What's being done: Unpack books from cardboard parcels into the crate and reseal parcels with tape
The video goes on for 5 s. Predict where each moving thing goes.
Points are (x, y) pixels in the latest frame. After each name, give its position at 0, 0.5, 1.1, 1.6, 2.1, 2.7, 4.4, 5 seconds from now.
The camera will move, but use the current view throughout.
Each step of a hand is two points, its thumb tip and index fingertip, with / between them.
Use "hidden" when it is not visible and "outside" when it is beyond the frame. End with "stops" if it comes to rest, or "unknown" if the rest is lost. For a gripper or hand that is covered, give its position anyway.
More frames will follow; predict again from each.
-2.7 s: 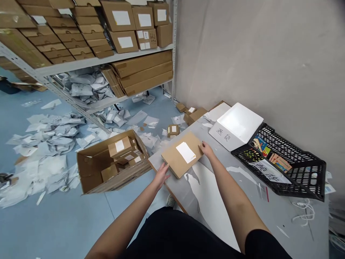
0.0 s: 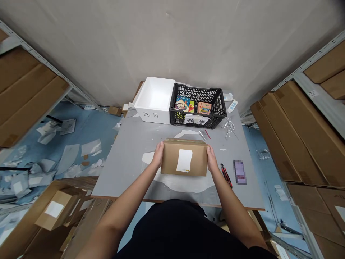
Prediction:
taped cardboard parcel with white labels: (184, 158) (186, 166) (189, 166) (188, 176) (189, 174) (189, 169) (191, 166) (189, 172)
left hand: (161, 145)/(166, 144) (165, 165)/(163, 159) (166, 156)/(167, 152) (168, 174)/(167, 165) (170, 154)/(172, 155) (168, 166)/(165, 159) (167, 161)/(166, 155) (170, 176)/(167, 168)
right hand: (212, 151)/(208, 147) (210, 171)/(211, 164) (217, 160)/(213, 156) (209, 180)/(209, 170) unknown

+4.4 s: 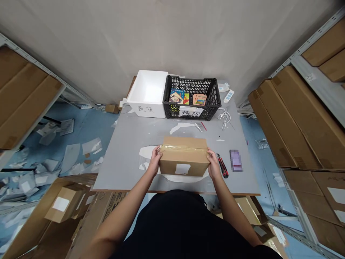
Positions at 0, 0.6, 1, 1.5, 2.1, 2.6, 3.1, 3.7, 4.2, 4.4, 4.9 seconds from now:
red and black utility knife: (223, 166) (222, 162) (222, 163) (221, 162) (213, 155) (172, 159) (169, 159) (170, 159) (173, 158) (174, 159) (184, 160)
left hand: (161, 153)/(160, 147) (165, 167)/(162, 160) (165, 167)/(163, 163) (164, 169)/(162, 164) stops
right hand: (208, 156)/(207, 152) (220, 166)/(222, 161) (223, 169)/(225, 165) (221, 170)/(225, 166) (213, 162)/(215, 156) (182, 162)/(172, 157) (178, 162)/(168, 159) (177, 162)/(168, 159) (181, 162)/(170, 159) (182, 162)/(172, 160) (196, 162)/(183, 160)

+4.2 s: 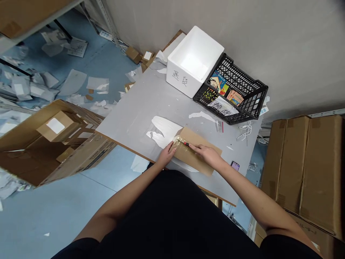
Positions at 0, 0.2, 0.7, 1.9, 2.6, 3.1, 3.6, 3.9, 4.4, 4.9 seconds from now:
red and black utility knife: (193, 146) (194, 147) (202, 153) (200, 153) (205, 156) (221, 168) (229, 176) (230, 177) (227, 176) (225, 175)
left hand: (176, 149)/(173, 141) (175, 149)/(173, 141) (175, 149)/(173, 142) (176, 149)/(174, 142) (175, 149)/(173, 142) (176, 149)/(174, 142) (177, 149)/(175, 143) (177, 149)/(173, 141) (197, 162)/(202, 150) (197, 172)/(208, 159)
right hand: (197, 154)/(189, 145) (199, 154)/(190, 147) (211, 161)/(200, 153) (207, 160)/(198, 152) (214, 164)/(203, 156) (233, 177)/(218, 165) (241, 187)/(228, 174) (241, 190)/(230, 177) (227, 183)/(228, 173) (224, 181)/(224, 171)

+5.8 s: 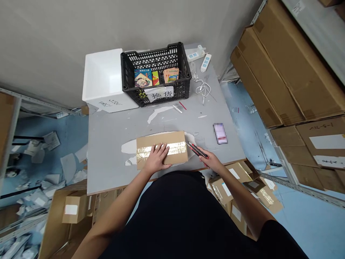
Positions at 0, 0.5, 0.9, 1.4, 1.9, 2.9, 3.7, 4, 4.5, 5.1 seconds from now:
red and black utility knife: (198, 150) (199, 155) (200, 157) (204, 155) (197, 149) (198, 155) (198, 167) (207, 163) (188, 149) (183, 131)
left hand: (171, 165)/(170, 147) (171, 165)/(170, 147) (171, 164)/(170, 147) (171, 165)/(170, 147) (171, 165)/(170, 148) (172, 165)/(170, 148) (168, 163)/(167, 145) (157, 152)/(153, 138) (147, 150)/(145, 143) (142, 145)/(140, 139)
right hand: (199, 157)/(197, 146) (200, 161)/(199, 151) (201, 164)/(199, 153) (206, 162)/(204, 151) (198, 155)/(197, 145) (200, 162)/(198, 151) (199, 174)/(200, 162) (207, 170)/(207, 166) (187, 152)/(188, 149) (182, 137)/(185, 135)

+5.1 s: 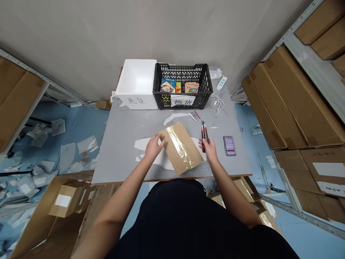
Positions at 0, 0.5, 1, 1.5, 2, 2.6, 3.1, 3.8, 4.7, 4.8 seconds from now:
red and black utility knife: (204, 135) (210, 146) (213, 141) (214, 148) (216, 149) (217, 153) (219, 155) (218, 159) (228, 160) (225, 158)
left hand: (164, 141)/(163, 136) (165, 148)/(160, 140) (170, 157)/(165, 144) (186, 164)/(186, 148) stops
right hand: (203, 140)/(204, 139) (208, 150)/(209, 150) (212, 144)/(211, 144) (213, 154)/(211, 146) (217, 155)/(213, 146) (218, 160)/(213, 150) (220, 162)/(215, 152) (219, 165)/(215, 156) (231, 165)/(225, 158) (227, 162)/(223, 157)

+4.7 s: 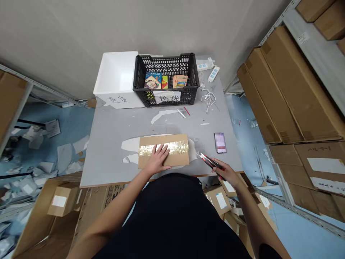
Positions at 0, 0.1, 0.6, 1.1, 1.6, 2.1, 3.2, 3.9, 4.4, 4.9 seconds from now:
taped cardboard parcel with white labels: (164, 151) (164, 151) (164, 151) (164, 150) (162, 138) (166, 145) (166, 152) (167, 154) (166, 155) (163, 155)
red and black utility knife: (211, 163) (208, 160) (203, 149) (199, 147) (199, 147) (199, 147) (199, 147) (204, 150) (185, 151) (152, 156)
right hand: (214, 168)/(210, 159) (210, 164)/(209, 157) (202, 153)/(205, 150) (187, 137)/(180, 140) (188, 132)/(187, 129) unknown

